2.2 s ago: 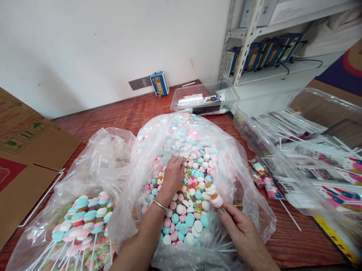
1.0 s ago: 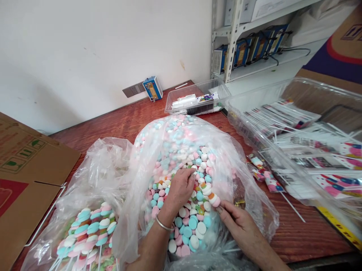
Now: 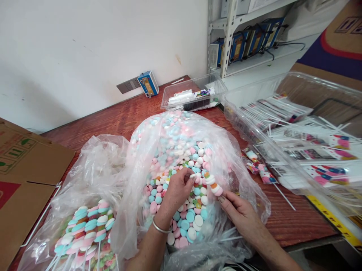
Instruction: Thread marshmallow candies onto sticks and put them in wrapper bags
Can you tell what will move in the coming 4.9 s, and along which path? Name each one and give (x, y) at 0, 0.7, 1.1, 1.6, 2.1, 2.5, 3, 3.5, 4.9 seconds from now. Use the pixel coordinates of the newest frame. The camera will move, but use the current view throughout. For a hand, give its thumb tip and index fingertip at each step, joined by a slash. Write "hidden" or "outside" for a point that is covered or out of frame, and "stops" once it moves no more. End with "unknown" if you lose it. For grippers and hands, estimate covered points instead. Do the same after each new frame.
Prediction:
pink and white candy skewer: (213, 184) (213, 183) (201, 192) (200, 194) (201, 194) (200, 193) (191, 194) (188, 194) hidden
pink and white marshmallow: (195, 177) (193, 177) (188, 177) (187, 178) (188, 179) (190, 180) (180, 181) (180, 185) hidden
left hand: (194, 177)/(195, 177) (195, 179)/(195, 173) (188, 178)/(187, 172) (190, 179)/(186, 173) (191, 182)/(187, 176) (192, 182)/(190, 179) (176, 173)/(181, 173) (174, 183)/(184, 180) (63, 223)/(68, 225)
right hand: (219, 196)/(211, 197) (219, 199)/(216, 207) (210, 208)/(206, 217) (210, 209)/(210, 222) (207, 206)/(212, 221) (204, 207)/(202, 215) (201, 207)/(198, 211) (197, 211)/(193, 199) (237, 221)/(232, 214)

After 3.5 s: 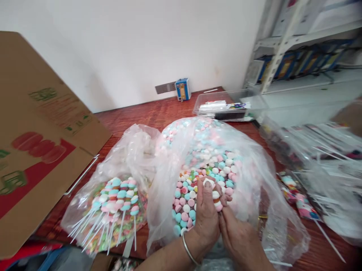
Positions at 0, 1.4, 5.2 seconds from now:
left hand: (205, 180)/(212, 181) (110, 183)/(110, 186) unknown
right hand: (222, 214)/(216, 203) (264, 241)/(257, 233) outside/(356, 198)

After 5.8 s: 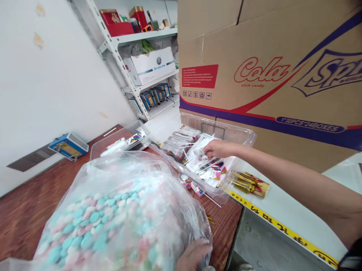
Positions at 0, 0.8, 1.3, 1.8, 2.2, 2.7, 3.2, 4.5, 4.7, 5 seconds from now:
stack of printed wrapper bags: (203, 153) outside (142, 269) outside outside outside outside outside outside outside
right hand: (205, 155)/(206, 157) outside outside outside outside outside outside outside outside outside

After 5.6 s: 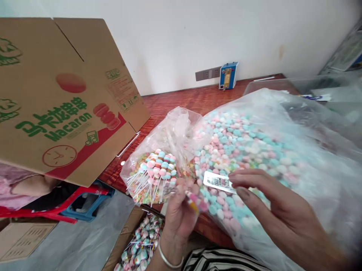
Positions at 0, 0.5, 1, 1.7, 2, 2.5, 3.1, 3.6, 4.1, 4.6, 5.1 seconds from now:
pink and white candy skewer: hidden (153, 168) (157, 163) (250, 182) (252, 188) (252, 195) (248, 188) (240, 186) (242, 185) (244, 183) (245, 183)
stack of printed wrapper bags: (223, 183) (230, 173) stops
clear printed wrapper bag: (187, 197) (113, 221) (132, 191) (208, 167) (212, 168) (220, 171) (225, 166) (226, 163) (228, 163) stops
left hand: (184, 186)/(184, 190) (107, 215)/(114, 219) (126, 186)/(129, 189) (212, 160)/(210, 163) (213, 162)/(209, 162) (220, 164)/(216, 168) (227, 158)/(228, 162) (227, 157)/(231, 161) (233, 160)/(237, 167) (241, 162)/(238, 163) (237, 158)/(239, 158)
right hand: (235, 193)/(226, 185) (144, 177)/(144, 184) (177, 181)/(174, 188) (302, 218)/(283, 200) (310, 228)/(289, 203) (309, 233)/(288, 223) (288, 223)/(279, 215) (269, 209)/(262, 223) (264, 211)/(264, 223) (264, 205)/(264, 220) (268, 208)/(261, 209)

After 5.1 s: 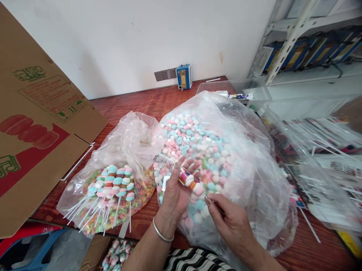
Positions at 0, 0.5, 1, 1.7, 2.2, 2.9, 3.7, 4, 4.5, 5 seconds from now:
pink and white candy skewer: (192, 183) (192, 183) (192, 181) (191, 180) (193, 176) (196, 177) (202, 174) (204, 174) (203, 175) (201, 178)
clear printed wrapper bag: (175, 169) (176, 167) (177, 164) (180, 163) (181, 161) (183, 161) (191, 157) (193, 154) (193, 157) (190, 161)
left hand: (180, 163)/(184, 160) (182, 158)/(181, 162) (182, 157)/(185, 159) (177, 150)/(176, 153) (184, 155)/(186, 154) (184, 156)/(190, 163) (206, 171)/(200, 157) (206, 172)/(201, 157) (198, 165)/(201, 160) (195, 163)/(206, 168)
right hand: (208, 202)/(204, 204) (203, 203)/(206, 215) (206, 200)/(205, 209) (203, 196)/(204, 205) (206, 191)/(204, 201) (210, 196)/(206, 199) (213, 195)/(209, 201) (213, 195)/(208, 197) (213, 199)/(208, 176) (211, 200)/(204, 176)

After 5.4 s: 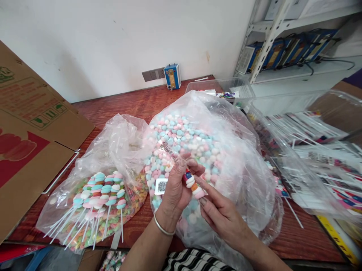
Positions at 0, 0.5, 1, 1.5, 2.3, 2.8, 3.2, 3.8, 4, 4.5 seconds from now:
pink and white candy skewer: (192, 184) (193, 182) (190, 179) (193, 177) (191, 180) (192, 181) (196, 181) stops
clear printed wrapper bag: (178, 163) (180, 161) (172, 162) (179, 158) (179, 160) (180, 162) (185, 158) (183, 160) (181, 160) (188, 157)
left hand: (184, 160)/(188, 156) (184, 161)/(194, 164) (180, 156)/(183, 158) (183, 161)/(195, 167) (177, 153)/(185, 157) (181, 155)/(189, 164) (186, 160)/(196, 166) (188, 158)/(194, 157) (188, 156)/(192, 159) (189, 159)/(196, 159)
right hand: (202, 198)/(195, 176) (202, 202)/(194, 180) (204, 198)/(199, 182) (208, 198)/(199, 193) (203, 199)/(197, 177) (202, 201)/(192, 179) (206, 199)/(198, 178) (205, 196)/(196, 176) (205, 198)/(199, 179) (204, 195)/(195, 177)

